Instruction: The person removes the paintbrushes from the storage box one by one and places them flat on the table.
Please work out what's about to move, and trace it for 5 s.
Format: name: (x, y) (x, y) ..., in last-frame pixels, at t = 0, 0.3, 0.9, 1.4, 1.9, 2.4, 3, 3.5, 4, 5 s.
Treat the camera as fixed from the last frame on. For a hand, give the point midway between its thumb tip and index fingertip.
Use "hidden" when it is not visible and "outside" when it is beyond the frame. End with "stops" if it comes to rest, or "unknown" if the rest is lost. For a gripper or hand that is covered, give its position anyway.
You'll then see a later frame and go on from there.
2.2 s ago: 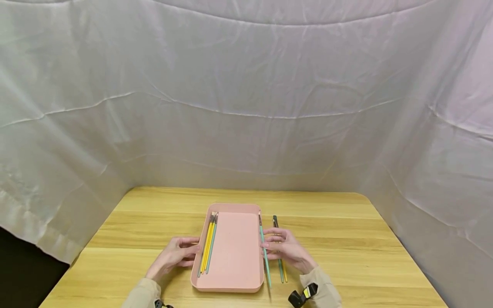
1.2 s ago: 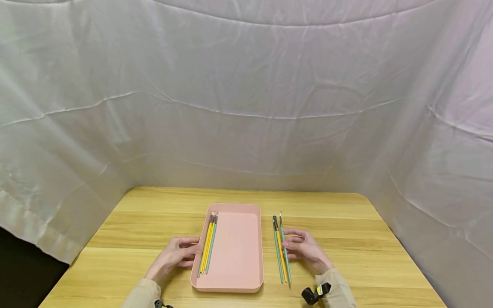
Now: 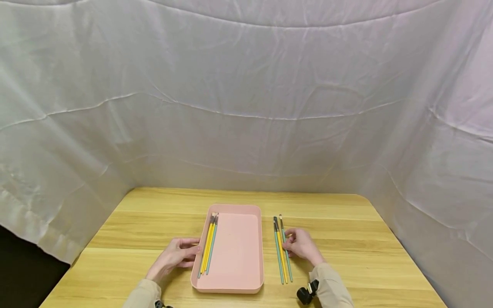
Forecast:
right hand: (285, 241) (284, 241) (284, 242) (284, 241) (284, 239) (281, 233) (272, 230) (263, 229) (250, 228) (228, 224)

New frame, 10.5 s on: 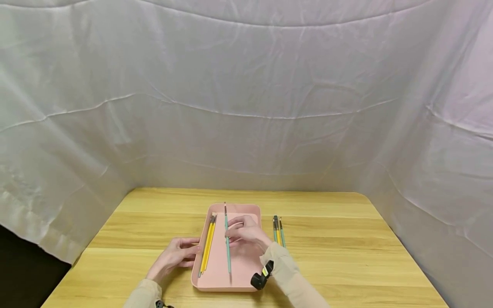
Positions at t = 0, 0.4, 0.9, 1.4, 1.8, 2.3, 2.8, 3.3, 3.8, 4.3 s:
teal paintbrush: (227, 241) (234, 241) (253, 241) (271, 243) (284, 244) (289, 245) stops
right hand: (227, 231) (234, 231) (252, 233) (271, 235) (283, 237) (289, 237) (289, 239) stops

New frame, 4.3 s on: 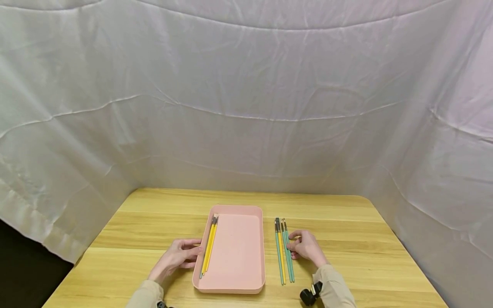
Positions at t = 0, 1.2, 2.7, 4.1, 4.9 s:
right hand: (289, 243) (288, 236) (269, 228) (239, 229) (226, 230)

